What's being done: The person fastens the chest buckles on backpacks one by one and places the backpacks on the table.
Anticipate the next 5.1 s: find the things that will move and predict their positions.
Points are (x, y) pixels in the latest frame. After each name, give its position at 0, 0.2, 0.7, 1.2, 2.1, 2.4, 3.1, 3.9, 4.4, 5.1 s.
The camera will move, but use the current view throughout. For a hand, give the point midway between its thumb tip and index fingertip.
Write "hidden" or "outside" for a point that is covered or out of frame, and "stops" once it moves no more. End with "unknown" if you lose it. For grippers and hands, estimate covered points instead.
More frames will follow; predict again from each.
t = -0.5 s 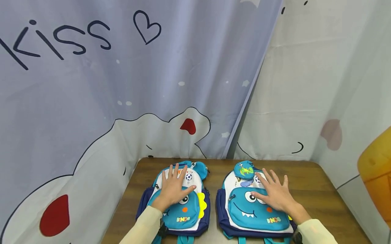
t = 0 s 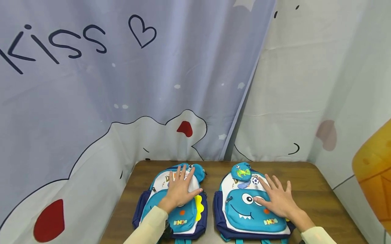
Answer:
left hand: (196, 176) (200, 177) (208, 179) (219, 180) (234, 186) (236, 187) (247, 184) (256, 181) (259, 184) (259, 184)
right hand: (254, 186) (255, 188) (259, 192) (263, 195) (272, 201) (273, 201) (274, 202) (273, 203) stops

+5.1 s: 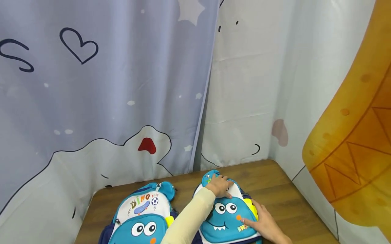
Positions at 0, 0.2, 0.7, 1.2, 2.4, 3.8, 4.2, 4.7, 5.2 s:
blue dinosaur backpack: (225, 212) (225, 212) (225, 212) (225, 211) (222, 209) (227, 204) (228, 202) (231, 201) (234, 200)
left hand: (230, 189) (231, 189) (231, 187) (228, 186) (226, 182) (225, 170) (224, 166) (221, 164) (215, 163)
right hand: (243, 207) (244, 207) (244, 209) (243, 208) (241, 201) (240, 190) (239, 186) (234, 185) (229, 186)

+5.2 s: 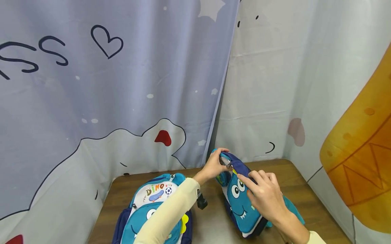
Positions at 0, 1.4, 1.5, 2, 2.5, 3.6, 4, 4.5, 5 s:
blue dinosaur backpack: (246, 195) (242, 198) (242, 198) (242, 201) (240, 204) stops
left hand: (228, 159) (213, 174) (213, 176) (214, 184) (211, 188) (213, 181) (221, 184) (236, 192) (249, 203)
right hand: (241, 180) (223, 200) (221, 204) (213, 217) (206, 224) (222, 209) (233, 201) (247, 200) (250, 205)

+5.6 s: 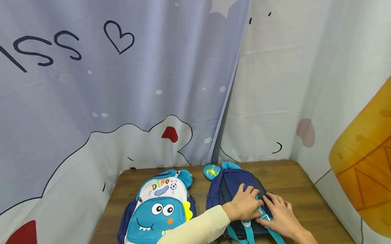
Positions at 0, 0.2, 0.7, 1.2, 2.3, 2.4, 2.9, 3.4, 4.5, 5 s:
left hand: (260, 208) (258, 208) (247, 205) (241, 206) (239, 204) (239, 204) (241, 202) stops
right hand: (255, 206) (254, 206) (252, 207) (251, 214) (249, 213) (249, 211) (249, 204) (251, 202) (248, 204) (247, 203)

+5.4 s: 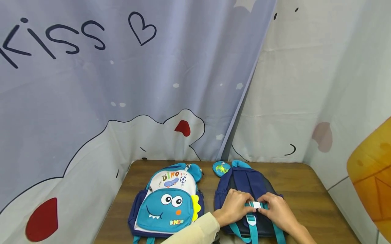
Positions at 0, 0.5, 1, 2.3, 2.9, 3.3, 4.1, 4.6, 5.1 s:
left hand: (252, 204) (238, 200) (224, 196) (198, 185) (196, 186) (195, 185) (192, 186) (193, 184) (191, 183)
right hand: (254, 205) (247, 203) (235, 203) (202, 208) (199, 204) (197, 203) (195, 204) (195, 203) (195, 199)

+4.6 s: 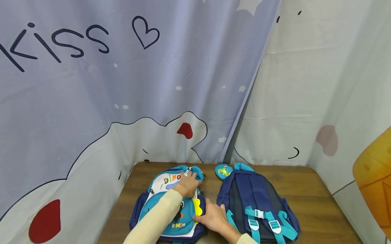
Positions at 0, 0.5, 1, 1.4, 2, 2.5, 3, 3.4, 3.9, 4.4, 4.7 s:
blue dinosaur backpack: (170, 204) (172, 203) (175, 200) (179, 196) (184, 195) (187, 193) stops
left hand: (195, 187) (193, 185) (194, 179) (194, 174) (195, 169) (195, 165) (193, 161) (188, 157) (181, 158) (176, 156) (170, 155)
right hand: (197, 206) (197, 202) (197, 199) (198, 194) (200, 188) (200, 185) (194, 185) (189, 185) (182, 187) (175, 191) (171, 192)

